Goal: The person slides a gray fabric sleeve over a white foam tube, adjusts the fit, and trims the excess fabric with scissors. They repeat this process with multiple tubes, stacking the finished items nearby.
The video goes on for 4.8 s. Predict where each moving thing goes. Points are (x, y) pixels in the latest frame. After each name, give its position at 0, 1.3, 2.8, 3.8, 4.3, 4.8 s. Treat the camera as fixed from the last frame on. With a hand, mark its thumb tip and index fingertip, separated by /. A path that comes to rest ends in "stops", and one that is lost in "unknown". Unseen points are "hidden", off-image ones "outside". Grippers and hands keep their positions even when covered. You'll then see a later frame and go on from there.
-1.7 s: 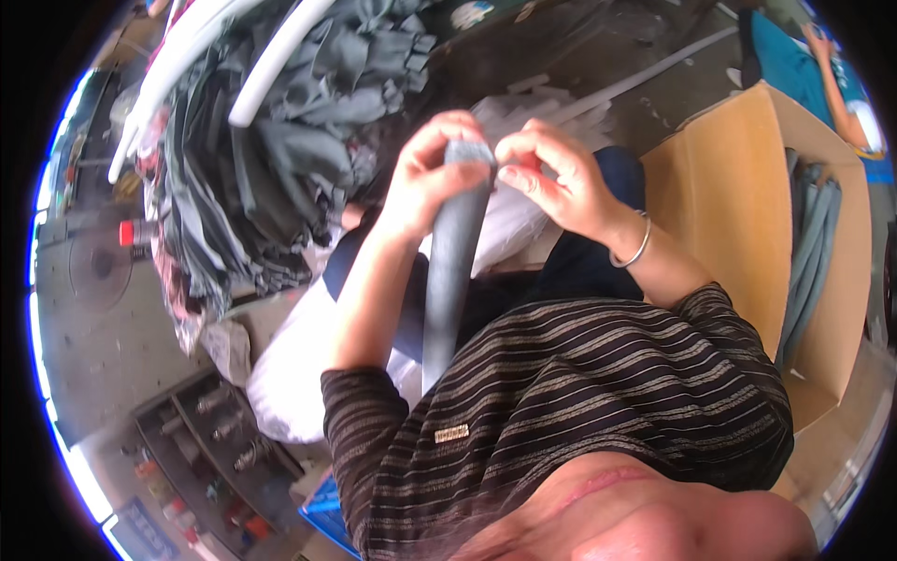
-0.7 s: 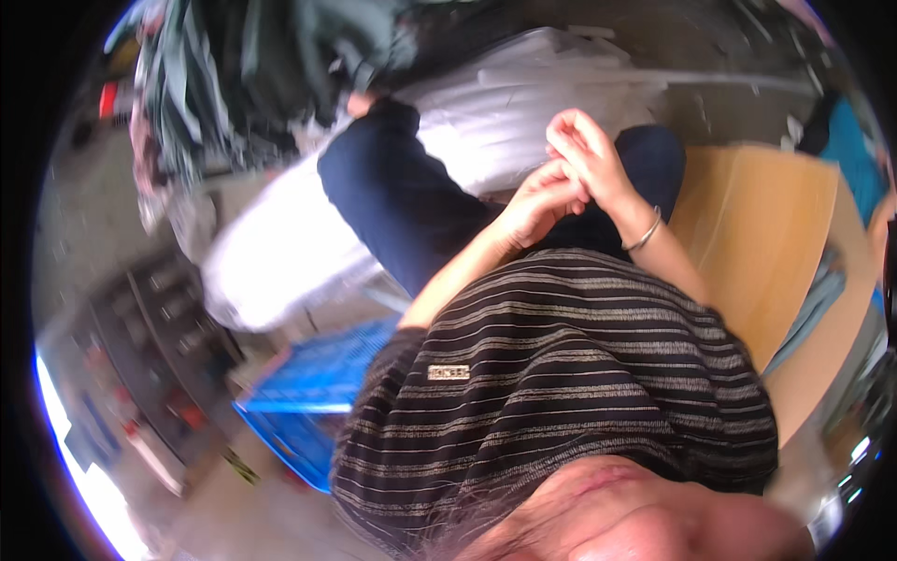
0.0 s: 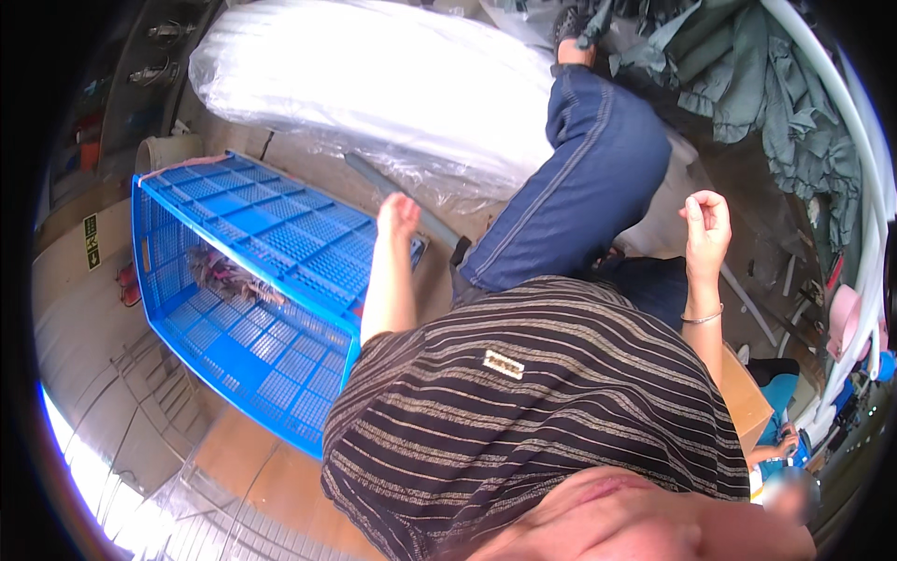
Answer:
gray fabric-covered foam tube: (428, 222) (403, 193) (193, 174) (794, 260) (779, 223) (683, 237)
left hand: (398, 191)/(399, 193) (409, 187)/(395, 197) (211, 151)/(195, 140) (782, 266)/(805, 202) (758, 250)/(799, 202) (762, 268)/(769, 231)
right hand: (689, 199)/(693, 197) outside (483, 78)/(459, 6) (800, 298)/(821, 257) (810, 267)/(812, 250) (793, 264)/(803, 265)

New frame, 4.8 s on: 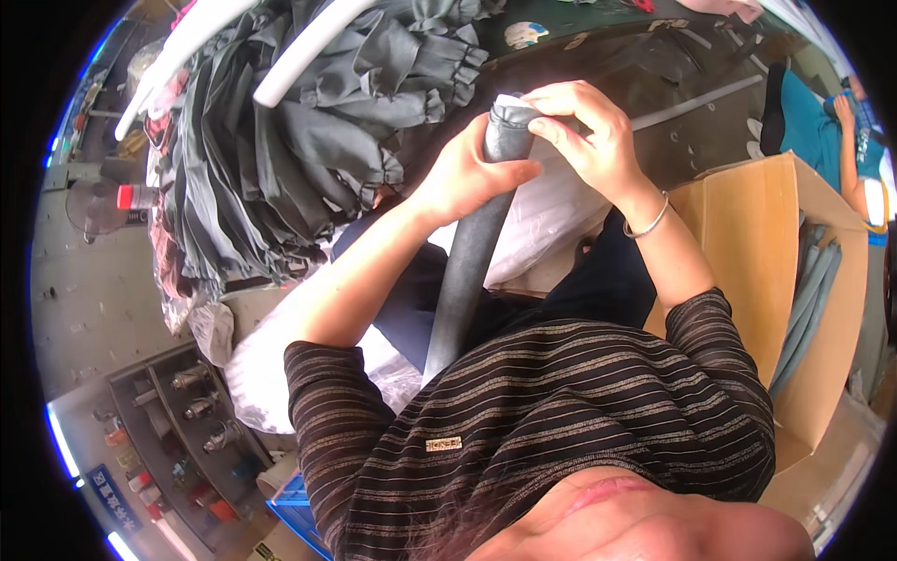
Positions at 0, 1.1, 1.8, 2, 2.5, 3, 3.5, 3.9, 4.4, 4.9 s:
gray fabric-covered foam tube: (468, 266) (459, 248) (460, 259) (456, 261) (468, 262) (457, 280) (459, 262) (446, 280) (466, 260) (454, 285)
left hand: (534, 171)/(515, 133) (477, 114)/(474, 77) (521, 160)/(504, 130) (514, 171)/(501, 139) (536, 191)/(528, 156) (532, 210)/(532, 186) (510, 164)/(499, 136) (508, 178)/(489, 157) (522, 173)/(525, 155) (502, 173)/(516, 181)
right hand: (535, 121)/(538, 106) (506, 109)/(507, 95) (510, 96)/(517, 91) (491, 136)/(499, 117) (526, 81)/(522, 86) (501, 132)/(509, 138) (491, 109)/(497, 108) (475, 146)/(492, 145) (503, 99)/(519, 102) (481, 152)/(494, 155)

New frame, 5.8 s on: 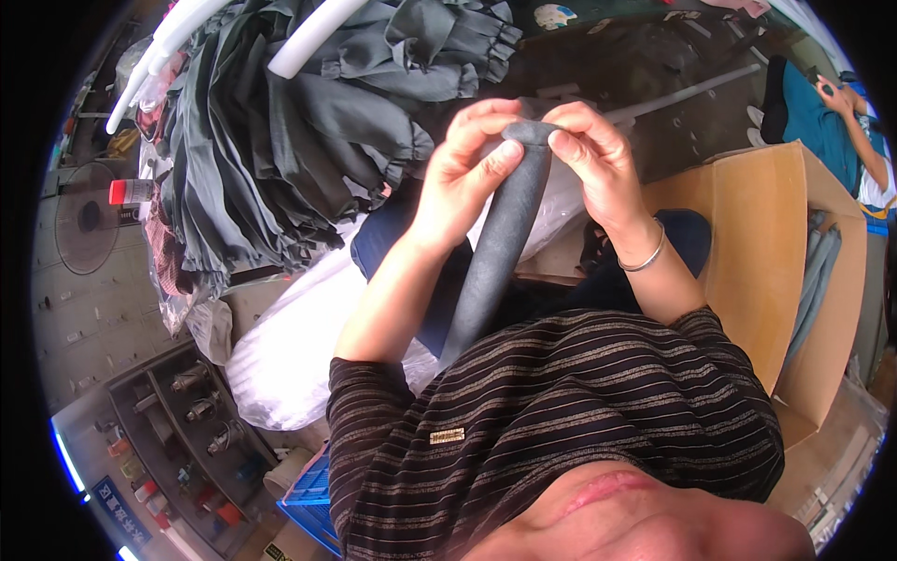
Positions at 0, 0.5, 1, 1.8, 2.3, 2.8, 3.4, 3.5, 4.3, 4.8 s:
gray fabric-covered foam tube: (496, 255) (557, 278) (526, 258) (503, 266) (499, 288) (503, 284) (516, 296) (515, 305) (503, 290) (513, 286)
left hand: (517, 148)/(523, 124) (592, 144)/(598, 149) (568, 133)/(565, 119) (520, 164)/(556, 173) (563, 213)/(550, 167) (572, 235)/(568, 191) (567, 252)/(567, 219) (559, 264)/(575, 245) (568, 227)/(564, 222) (575, 231)/(568, 218)
right hand: (551, 138)/(549, 137) (604, 159)/(595, 158) (596, 135)/(595, 134) (565, 174)/(576, 150) (553, 185)/(569, 182) (561, 168)/(574, 160) (595, 212)/(511, 201) (590, 215)/(519, 220) (521, 164)/(546, 174) (515, 169)/(533, 182)

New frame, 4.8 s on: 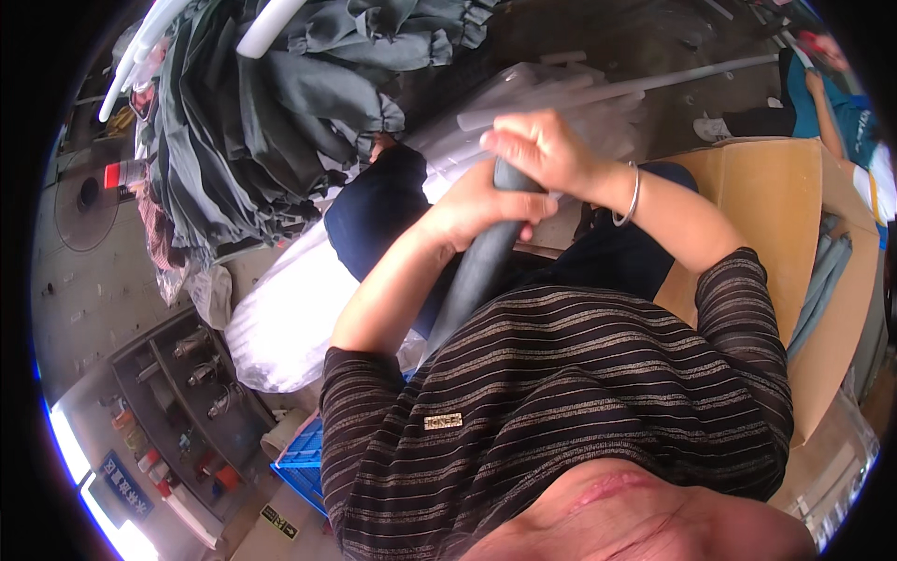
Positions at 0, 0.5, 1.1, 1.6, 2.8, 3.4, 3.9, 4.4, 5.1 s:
gray fabric-covered foam tube: (479, 266) (458, 248) (426, 140) (526, 114) (446, 75) (507, 131) (636, 117) (652, 53) (561, 177)
left hand: (550, 212)/(546, 195) (472, 115)/(517, 125) outside outside (189, 194)/(198, 187) (496, 243)/(496, 159) (597, 214)/(589, 184) outside (406, 149)/(403, 104)
right hand: (484, 142)/(508, 156) (533, 88)/(495, 70) (391, 164)/(403, 155) outside (556, 39)/(549, 31) (518, 74)/(502, 69) (706, 12)/(671, 2) outside (517, 209)/(495, 168)

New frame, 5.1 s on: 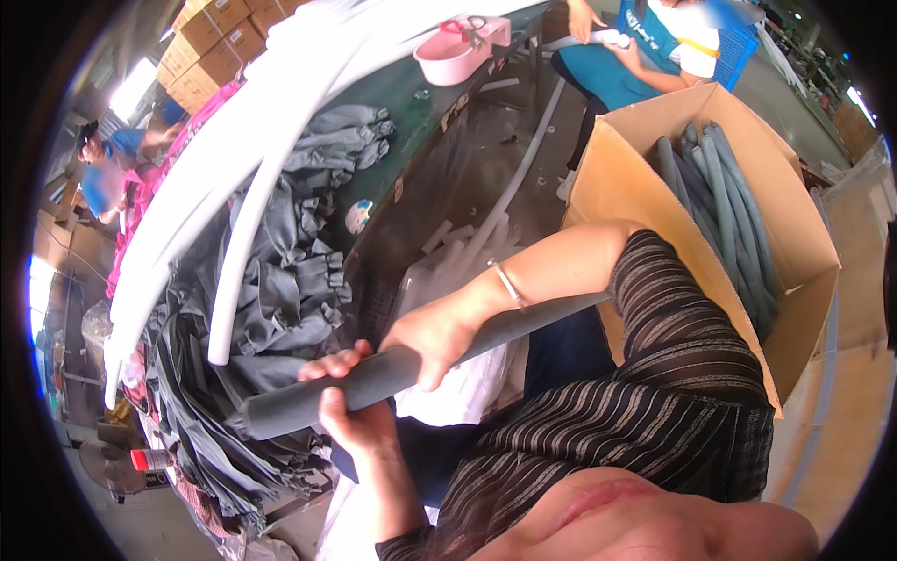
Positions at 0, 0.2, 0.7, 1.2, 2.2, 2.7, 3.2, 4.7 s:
gray fabric-covered foam tube: (435, 353) (449, 313) (436, 304) (379, 316) (357, 425) (404, 460) (389, 439) (432, 484)
left hand: (331, 396)/(319, 371) (292, 435)/(231, 422) (396, 437)/(363, 422) (397, 500)/(373, 473) (451, 498)/(435, 474) (441, 539)/(436, 516) (428, 516)/(432, 482) (444, 456)/(458, 436)
right hand: (428, 389)/(404, 373) (447, 349)/(436, 336) (432, 372)/(391, 354) (363, 356)/(359, 354) (351, 460)/(350, 448) (379, 361)/(405, 343) (361, 328)/(324, 310) (418, 454)/(429, 424)

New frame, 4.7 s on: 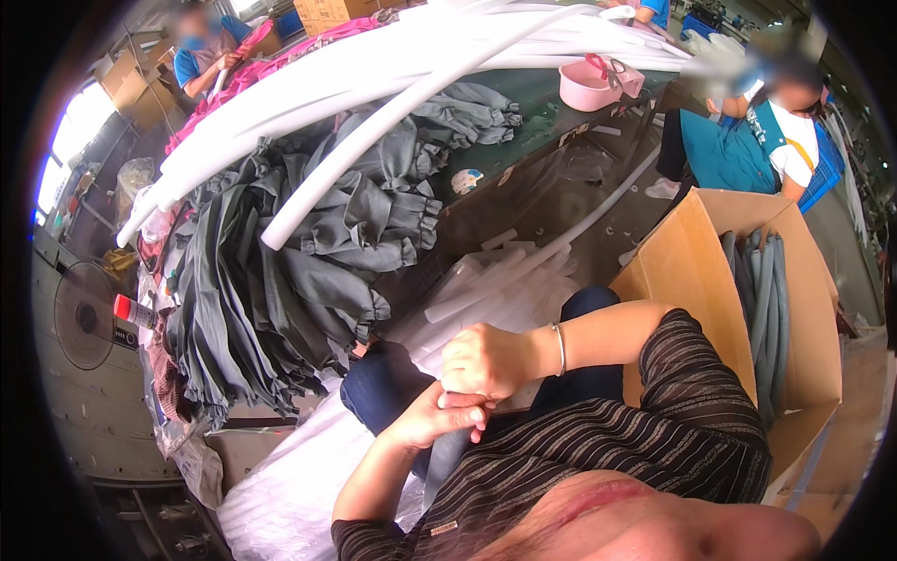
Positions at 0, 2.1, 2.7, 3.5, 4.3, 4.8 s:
gray fabric-covered foam tube: (448, 442) (481, 399) (493, 367) (534, 354) (597, 286) (817, 243)
left hand: (480, 414)/(490, 406) (493, 376)/(515, 370) (499, 412)/(497, 389) (496, 425)/(501, 387) (508, 414)/(495, 371) (496, 365)/(500, 346)
right hand: (449, 407)/(469, 383) (475, 287)/(460, 304) (541, 209)/(526, 223) (579, 339)/(582, 307) (545, 330)/(534, 322) (806, 266)/(822, 241)

